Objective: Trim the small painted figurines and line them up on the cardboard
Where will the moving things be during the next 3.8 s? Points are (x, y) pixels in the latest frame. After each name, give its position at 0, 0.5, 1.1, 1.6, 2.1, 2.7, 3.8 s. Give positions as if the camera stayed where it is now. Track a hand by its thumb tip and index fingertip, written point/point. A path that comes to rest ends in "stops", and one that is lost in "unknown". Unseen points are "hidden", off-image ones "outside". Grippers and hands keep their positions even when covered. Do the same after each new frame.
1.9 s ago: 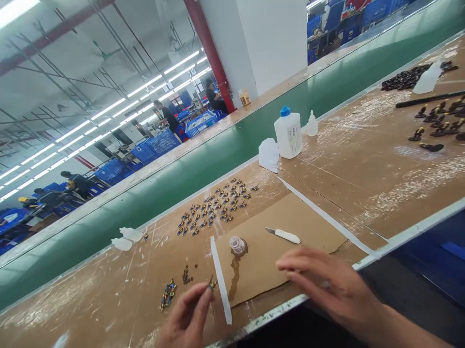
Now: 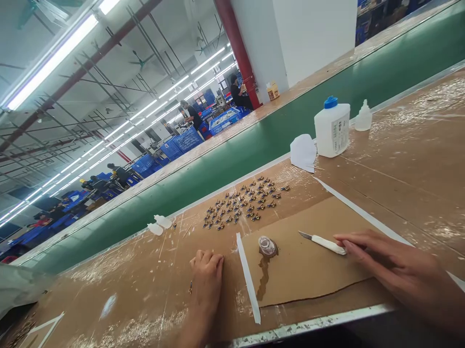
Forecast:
small painted figurine: hidden hidden hidden hidden hidden (195, 279) (202, 274)
left hand: (221, 257)/(224, 260) (223, 293)/(225, 289) (221, 306)/(225, 291) (222, 305)/(225, 290) (211, 306)/(212, 293) (192, 284)/(192, 283) (205, 282)/(201, 277)

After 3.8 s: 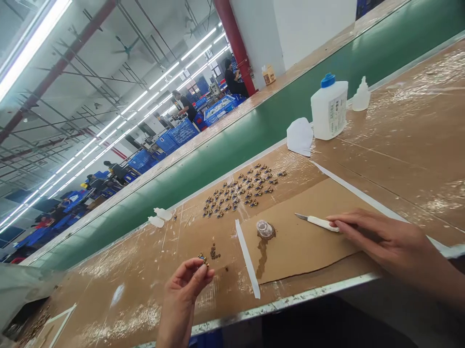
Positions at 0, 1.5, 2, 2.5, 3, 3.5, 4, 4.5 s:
small painted figurine: (203, 259) (262, 220) (263, 221) (232, 237) (224, 271) (224, 268) stops
left hand: (205, 267)/(202, 262) (265, 221)/(260, 223) (264, 221)/(261, 224) (235, 241)/(225, 241) (223, 270)/(217, 272) (226, 265)/(218, 270) (229, 264)/(219, 270) (230, 264)/(222, 271)
right hand: (341, 228)/(330, 222) (355, 220)/(338, 215) (355, 221)/(338, 214) (357, 221)/(340, 215) (355, 224)/(340, 218) stops

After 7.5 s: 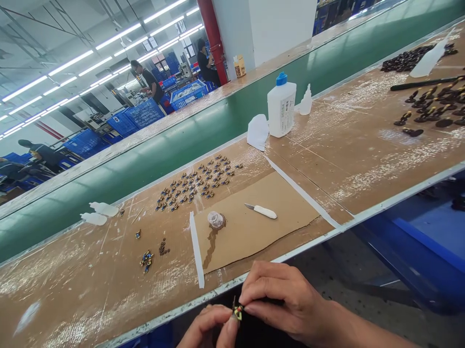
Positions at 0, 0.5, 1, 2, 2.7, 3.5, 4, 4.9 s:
small painted figurine: (238, 311) (240, 314) (197, 262) hidden hidden hidden hidden hidden
right hand: (249, 307)/(242, 308) (252, 312)/(243, 314) (266, 255)/(257, 249) (276, 214)/(270, 208) (276, 215)/(270, 207) (274, 213)/(268, 208) stops

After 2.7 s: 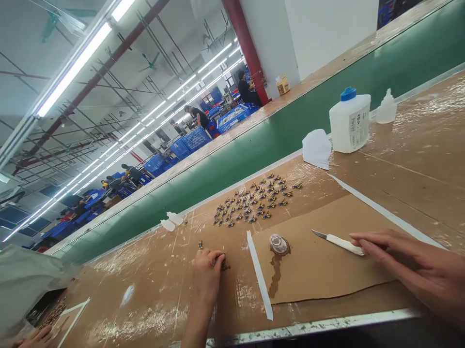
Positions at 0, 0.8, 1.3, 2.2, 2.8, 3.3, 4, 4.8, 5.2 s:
small painted figurine: (200, 245) (200, 245) (200, 245) (200, 245) (200, 245) (208, 247) (226, 253) (277, 233) (279, 233)
left hand: (222, 255)/(225, 258) (227, 257)/(231, 262) (244, 289)/(246, 286) (236, 297)/(237, 287) (217, 284)/(218, 277) (204, 241)/(202, 243) (226, 255)/(219, 248) (277, 233)/(271, 234) (279, 234)/(273, 234)
right hand: (365, 250)/(354, 239) (365, 247)/(352, 240) (365, 248)/(353, 241) (364, 248)/(352, 242) (365, 249)/(352, 242) (366, 249)/(352, 242) (367, 246)/(351, 240) (383, 242)/(360, 236) (384, 243)/(361, 235)

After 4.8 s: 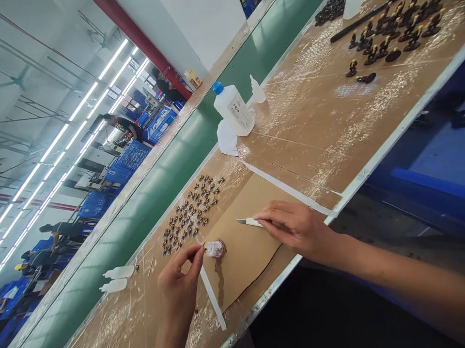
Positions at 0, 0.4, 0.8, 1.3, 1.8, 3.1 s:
small painted figurine: (205, 247) (208, 245) (208, 245) (197, 255) (192, 317) (194, 313)
left hand: (203, 249)/(202, 250) (206, 247)/(206, 247) (208, 246)/(207, 248) (196, 261)/(191, 262) (189, 320)/(185, 325) (194, 312)/(191, 320)

